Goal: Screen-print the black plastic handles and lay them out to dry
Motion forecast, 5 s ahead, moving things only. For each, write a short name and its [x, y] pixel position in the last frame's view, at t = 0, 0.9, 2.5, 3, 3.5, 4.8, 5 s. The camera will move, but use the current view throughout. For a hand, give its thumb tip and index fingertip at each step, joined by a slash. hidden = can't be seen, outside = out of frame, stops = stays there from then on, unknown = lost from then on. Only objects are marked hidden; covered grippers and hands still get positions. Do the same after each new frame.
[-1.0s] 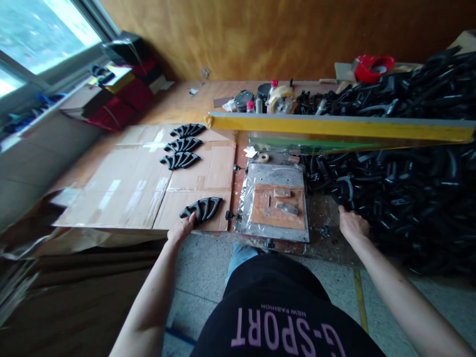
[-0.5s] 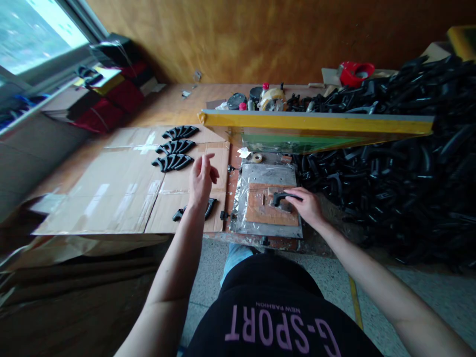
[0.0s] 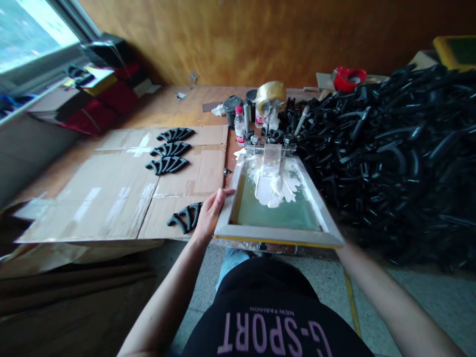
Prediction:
screen-printing frame: [275, 198] [268, 200] [307, 142] [307, 142] [307, 142] [277, 198] [270, 201]
small squeegee: [272, 159] [271, 204] hidden hidden [280, 131] stops
nested bunch of black handles: [193, 213] [193, 213] [193, 213] [193, 213] [189, 202] [170, 182] [170, 182]
black plastic handle: [177, 221] [177, 221] [177, 221] [177, 221] [170, 209] [154, 185] [154, 185]
black plastic handle: hidden hidden [163, 234] [167, 223] [162, 216] [145, 188] [145, 188]
left hand: [223, 191]/[235, 193] [238, 212]/[234, 202] [171, 229]/[180, 240] [187, 223]/[179, 222] [202, 217]/[193, 212] [225, 185]/[235, 187] [238, 209]/[234, 198]
right hand: [297, 200]/[290, 195] [273, 208]/[269, 211] [335, 186]/[335, 184] [278, 203]/[272, 200] [271, 202]/[265, 201] [311, 188]/[305, 183] [285, 173]/[285, 159]

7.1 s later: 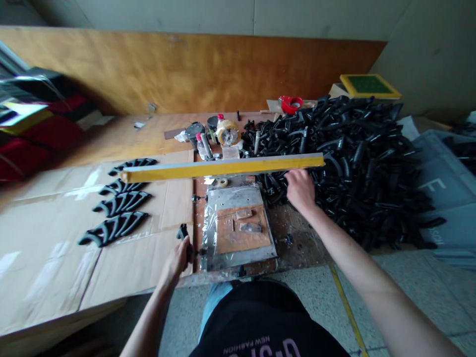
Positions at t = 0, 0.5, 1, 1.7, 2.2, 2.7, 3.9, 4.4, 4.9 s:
screen-printing frame: [227, 169] [227, 169] [243, 219] [241, 220] [241, 221] [244, 163] [251, 159] [242, 220] [242, 221]
small squeegee: [231, 153] [231, 153] [231, 153] [239, 220] [238, 180] hidden hidden [236, 194] [246, 229]
black plastic handle: hidden [259, 204] hidden hidden hidden [243, 220] hidden [160, 257] [160, 257]
right hand: [286, 187]/[282, 183] [269, 204]/[260, 200] [271, 201]/[267, 199] [247, 226]/[245, 229] [244, 177]/[243, 161] [248, 220]/[251, 220] [245, 225]/[238, 222] [255, 194]/[254, 180] [247, 229]/[247, 232]

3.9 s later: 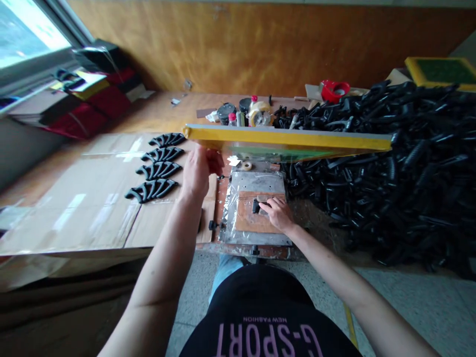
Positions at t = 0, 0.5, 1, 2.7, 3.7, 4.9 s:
screen-printing frame: [286, 144] [262, 205] [261, 206] [256, 149] [266, 204] [264, 207]
small squeegee: hidden [262, 178] [266, 213] [263, 134] [263, 134] [264, 168]
black plastic handle: [260, 206] hidden hidden [176, 228] [179, 223] [179, 223]
left hand: [199, 139]/[217, 154] [229, 215]/[224, 205] [230, 215]/[227, 208] [186, 227]/[184, 242] [217, 197]/[226, 195] [223, 206]/[223, 198]
right hand: [265, 210]/[258, 206] [281, 182]/[282, 167] [268, 213]/[267, 216] [334, 155]/[344, 159] [291, 196]/[290, 195] [262, 175]/[259, 158]

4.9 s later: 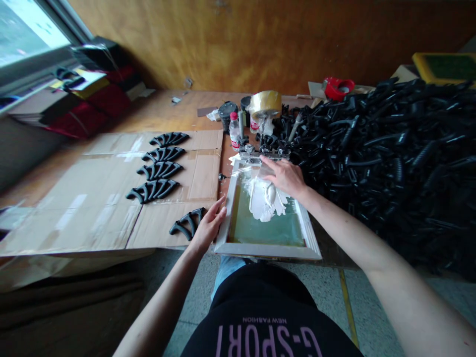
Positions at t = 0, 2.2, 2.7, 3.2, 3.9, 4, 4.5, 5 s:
screen-printing frame: [266, 207] [273, 190] [263, 207] [263, 208] [290, 156] [294, 147] [287, 149] [287, 149]
small squeegee: [268, 169] [267, 153] [262, 187] [265, 210] [271, 134] stops
black plastic handle: hidden hidden hidden hidden [269, 208] [269, 208] [220, 227] [168, 234]
left hand: [226, 209]/[226, 200] [207, 179]/[225, 180] [232, 219]/[228, 208] [231, 218]/[228, 209] [198, 147]/[224, 152] [199, 143]/[224, 147] [223, 226]/[229, 229] [181, 231]/[182, 243]
right hand: [266, 176]/[262, 159] [278, 209]/[275, 206] [263, 190]/[262, 189] [268, 212]/[267, 215] [296, 178]/[298, 182] [281, 199]/[287, 199] [269, 214]/[268, 214] [354, 176]/[354, 171]

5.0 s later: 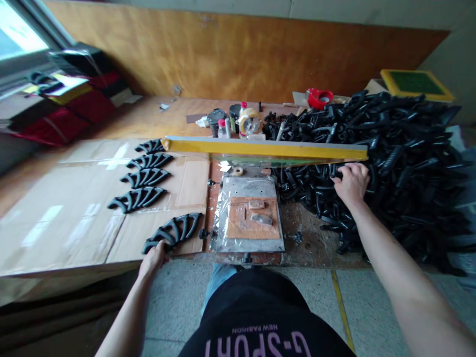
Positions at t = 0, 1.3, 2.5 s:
screen-printing frame: [266, 153] [266, 153] [253, 210]
small squeegee: [256, 140] [256, 140] [253, 188]
black plastic handle: [194, 222] [148, 219] [147, 222]
black plastic handle: [184, 225] [135, 219] [136, 225]
black plastic handle: [174, 229] [122, 221] [124, 227]
black plastic handle: [164, 236] [110, 224] [111, 231]
black plastic handle: [152, 245] [97, 232] [97, 237]
black plastic handle: [340, 174] [239, 206] hidden
left hand: [167, 241]/[167, 254] [141, 234]/[130, 229] [223, 219]/[217, 208]
right hand: [334, 178]/[334, 173] [252, 211]/[247, 208] [252, 193]/[253, 188]

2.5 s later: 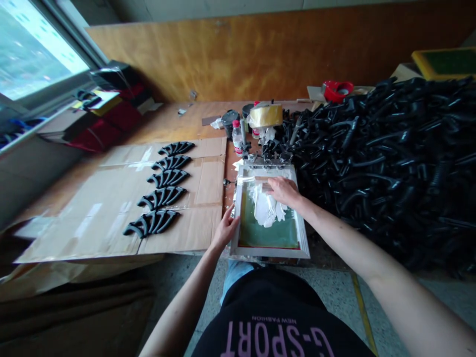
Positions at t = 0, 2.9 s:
small squeegee: [269, 187] [269, 173]
left hand: [240, 218]/[234, 207] [231, 209]/[234, 204]
right hand: [268, 192]/[269, 187] [301, 190]/[297, 183]

